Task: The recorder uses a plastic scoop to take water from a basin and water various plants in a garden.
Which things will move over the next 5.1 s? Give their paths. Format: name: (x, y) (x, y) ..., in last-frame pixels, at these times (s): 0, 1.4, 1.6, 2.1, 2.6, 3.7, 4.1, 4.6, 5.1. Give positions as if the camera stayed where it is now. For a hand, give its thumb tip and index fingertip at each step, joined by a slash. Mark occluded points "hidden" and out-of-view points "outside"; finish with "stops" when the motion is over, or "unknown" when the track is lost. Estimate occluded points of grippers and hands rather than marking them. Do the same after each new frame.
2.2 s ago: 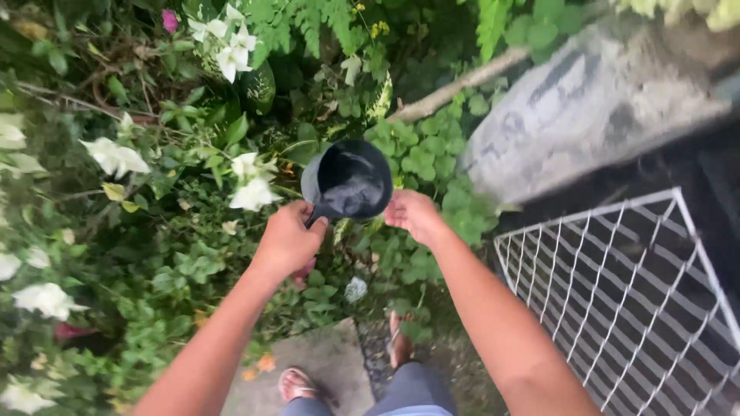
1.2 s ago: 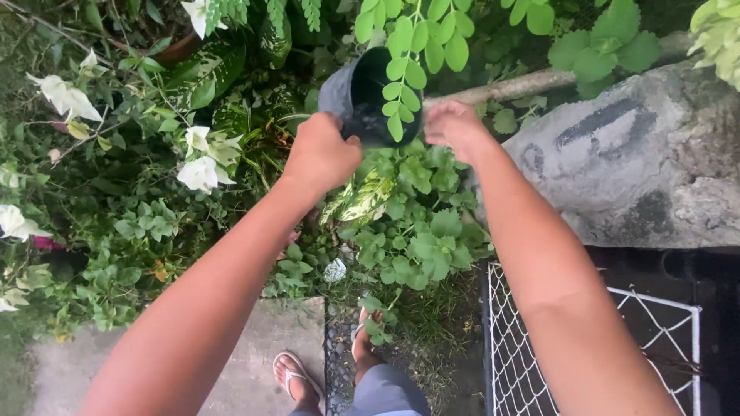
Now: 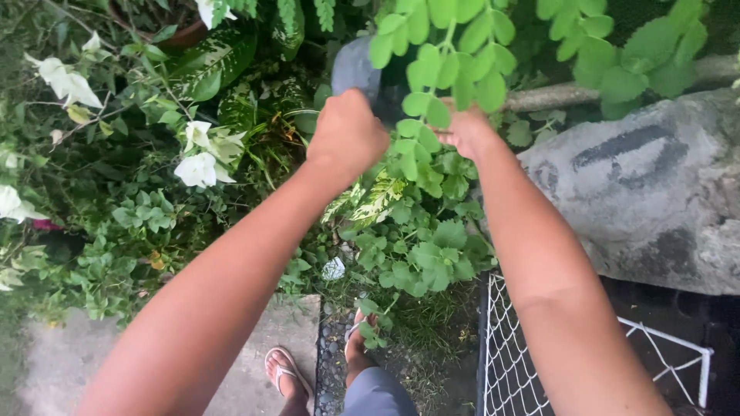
black plastic water scoop with handle: (376, 81) (381, 265) (378, 285) (425, 287) (412, 287) (369, 285) (290, 283) (259, 262) (268, 146)
left hand: (373, 125)/(362, 121) (350, 300)/(336, 289) (347, 324)/(335, 306) (401, 332)/(385, 316) (389, 329)/(373, 311) (350, 327)/(333, 317) (272, 332)/(271, 331) (235, 309)/(232, 301) (268, 205)/(255, 206)
right hand: (438, 106)/(435, 103) (471, 266)/(470, 255) (472, 281)/(468, 271) (452, 250)/(451, 255) (455, 265)/(454, 256) (425, 260)/(421, 246) (410, 248)/(406, 238) (353, 258)/(351, 251) (351, 157)/(345, 158)

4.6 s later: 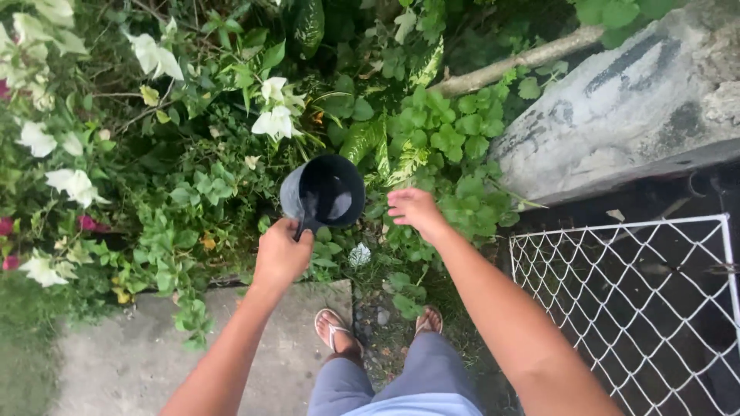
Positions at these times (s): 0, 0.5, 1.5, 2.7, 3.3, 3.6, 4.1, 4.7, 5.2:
black plastic water scoop with handle: (324, 193) (339, 78) (357, 20) (334, 146) (247, 185) (218, 194) (221, 157) (196, 56) outside
left hand: (309, 232)/(302, 231) (343, 124)/(331, 129) (361, 67)/(347, 65) (335, 183)/(333, 187) (242, 229)/(244, 221) (218, 237)/(224, 240) (218, 205)/(228, 209) (201, 109)/(217, 109) (195, 34)/(207, 52)
right hand: (393, 199)/(389, 196) (383, 112)/(377, 115) (393, 56)/(388, 56) (382, 113)/(385, 107) (246, 174)/(238, 165) (227, 187)/(229, 178) (208, 173)/(195, 162) (214, 96)/(224, 124) (222, 32)/(224, 49)

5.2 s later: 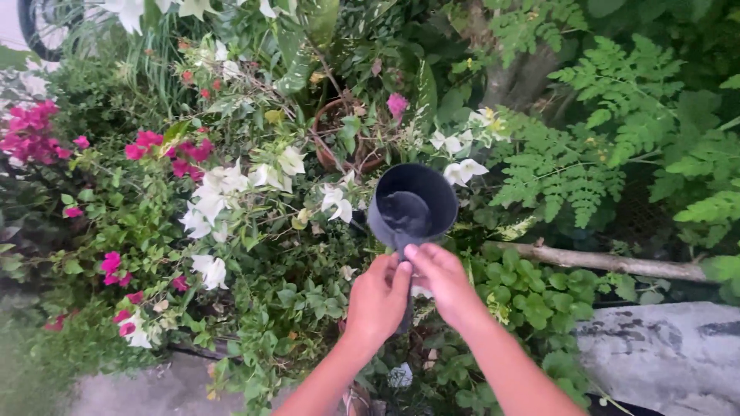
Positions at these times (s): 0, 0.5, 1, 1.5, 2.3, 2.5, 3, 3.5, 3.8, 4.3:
black plastic water scoop with handle: (412, 208) (429, 170) (425, 91) (403, 66) (413, 37) (413, 58) (389, 153) (197, 385) outside outside
left hand: (402, 263)/(399, 269) (383, 248)/(380, 250) (356, 203)/(353, 204) (342, 202)/(338, 203) (337, 222)/(332, 221) (333, 233)/(330, 232) (300, 313)/(299, 312) outside outside outside
right hand: (411, 250)/(403, 258) (443, 200)/(439, 209) (425, 121)/(425, 125) (395, 101)/(401, 105) (404, 92)/(415, 80) (411, 96)/(414, 99) (399, 211)/(399, 203) outside outside outside

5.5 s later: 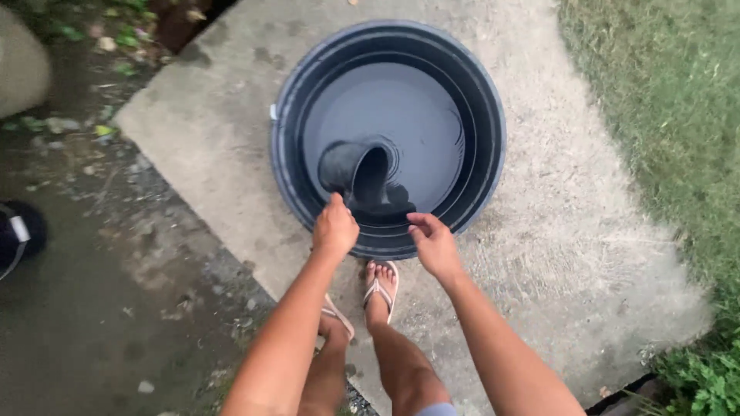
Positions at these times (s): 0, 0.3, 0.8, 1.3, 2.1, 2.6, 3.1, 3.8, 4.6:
black plastic water scoop with handle: (354, 173) (356, 130) (415, 169) (378, 212) outside outside outside outside outside
left hand: (347, 210)/(341, 204) (352, 181)/(348, 167) (389, 192)/(381, 190) (350, 269)/(349, 267) outside outside outside outside outside
right hand: (412, 225)/(410, 214) (414, 214)/(414, 205) (430, 214)/(428, 205) (371, 251)/(369, 239) outside outside outside outside outside

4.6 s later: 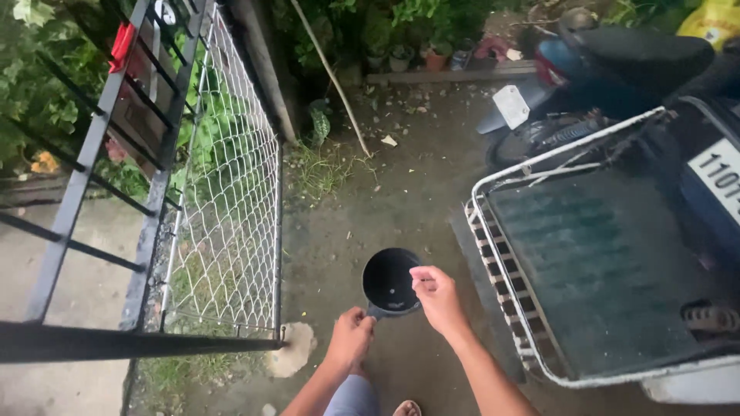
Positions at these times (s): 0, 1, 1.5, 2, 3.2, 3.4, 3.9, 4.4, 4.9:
black plastic water scoop with handle: (393, 282) (384, 190) (410, 148) (434, 122) (518, 42) (532, 34) (564, 20) (561, 14) (566, 1)
left hand: (370, 320)/(369, 328) (364, 219)/(361, 222) (397, 175)/(396, 181) (420, 143)/(419, 145) (502, 51)/(500, 54) (518, 45)/(517, 47) (547, 33)/(546, 36) (541, 17)/(541, 19) (548, 5)/(549, 7)
right hand: (416, 281)/(412, 272) (404, 178)/(401, 173) (438, 137)/(434, 133) (461, 106)/(459, 105) (532, 6)/(531, 3) outside outside outside outside

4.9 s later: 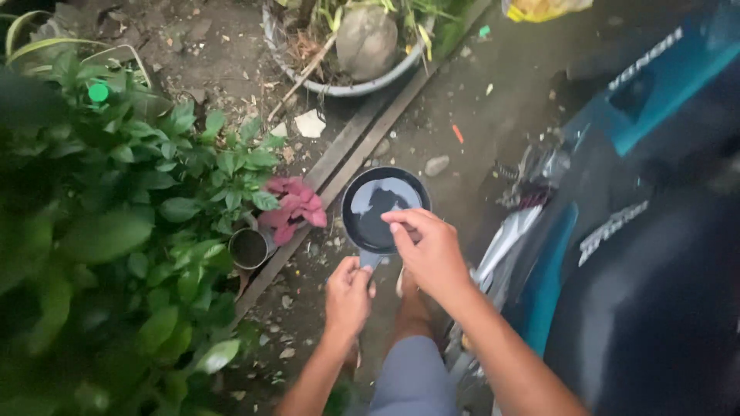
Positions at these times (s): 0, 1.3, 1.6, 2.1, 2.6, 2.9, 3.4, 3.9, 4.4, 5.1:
black plastic water scoop with handle: (385, 210) (347, 94) (346, 107) (363, 157) (334, 207) (323, 226) (323, 238) (318, 234) (312, 231) (311, 231)
left hand: (368, 268)/(373, 271) (380, 141)/(383, 147) (395, 136)/(400, 137) (409, 177)/(412, 177) (374, 211)/(380, 209) (361, 228)/(366, 226) (358, 235)/(361, 236) (352, 234)/(353, 240) (340, 231)/(341, 241) (339, 230)/(342, 241)
right hand: (395, 226)/(389, 217) (336, 52)/(323, 57) (337, 49)/(328, 59) (347, 128)/(339, 136) (320, 174)/(314, 180) (302, 181)/(297, 188) (302, 162)/(300, 171) (317, 175)/(313, 183) stops

